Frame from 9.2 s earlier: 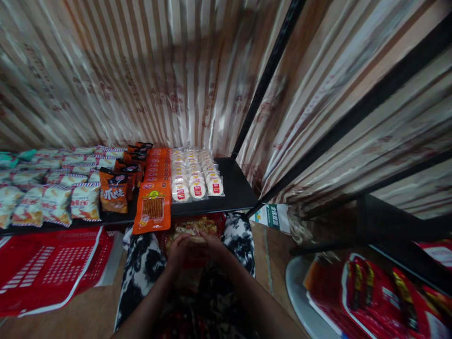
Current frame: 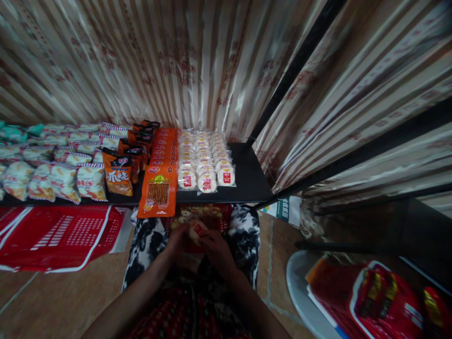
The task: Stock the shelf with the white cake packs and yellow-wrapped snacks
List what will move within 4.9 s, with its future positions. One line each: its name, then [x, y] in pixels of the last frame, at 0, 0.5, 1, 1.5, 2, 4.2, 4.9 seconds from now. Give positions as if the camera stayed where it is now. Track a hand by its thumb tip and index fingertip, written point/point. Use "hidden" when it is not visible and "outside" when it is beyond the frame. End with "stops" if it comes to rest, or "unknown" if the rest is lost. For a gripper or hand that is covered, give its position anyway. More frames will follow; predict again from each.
round white cake pack with red label: [196, 232] [201, 229] [204, 220] [202, 207] [190, 192] [188, 186] [188, 186]
right hand: [203, 243]/[196, 241] [209, 231]/[211, 220] [207, 228]/[207, 228] [206, 210]/[206, 212] [198, 193]/[198, 187] [201, 234]/[193, 227] [203, 234]/[195, 231]

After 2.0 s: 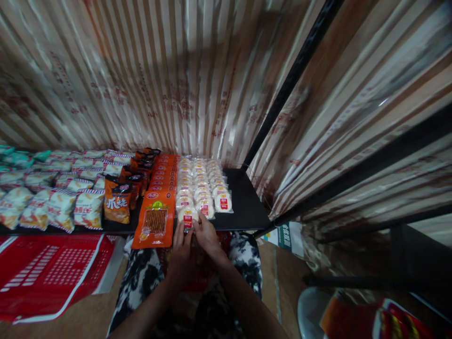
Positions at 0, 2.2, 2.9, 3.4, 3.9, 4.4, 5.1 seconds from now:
right hand: [195, 220]/[195, 213] [197, 267]/[189, 258] [200, 268]/[191, 263] [200, 268]/[190, 263] [212, 250]/[205, 249] [230, 213]/[226, 204] [226, 212]/[222, 204]

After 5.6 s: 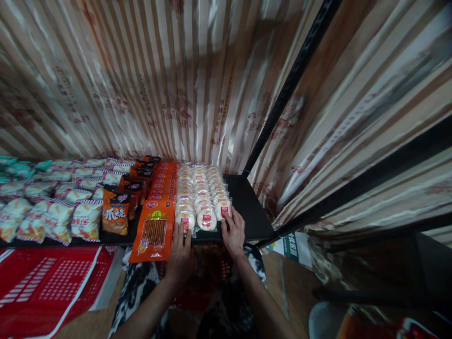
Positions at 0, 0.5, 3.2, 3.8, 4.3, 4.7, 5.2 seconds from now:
round white cake pack with red label: hidden hidden hidden hidden [205, 268] [207, 260] [206, 256]
left hand: [186, 248]/[191, 229] [191, 255]/[194, 239] [172, 278]/[174, 258] [185, 281]/[188, 270] [197, 275]/[196, 266] [201, 265]/[202, 259] [198, 264]/[196, 259]
right hand: [226, 221]/[223, 212] [212, 235]/[207, 224] [187, 275]/[183, 277] [198, 274]/[192, 275] [218, 265]/[220, 252] [216, 262]/[213, 258] [215, 262]/[213, 255]

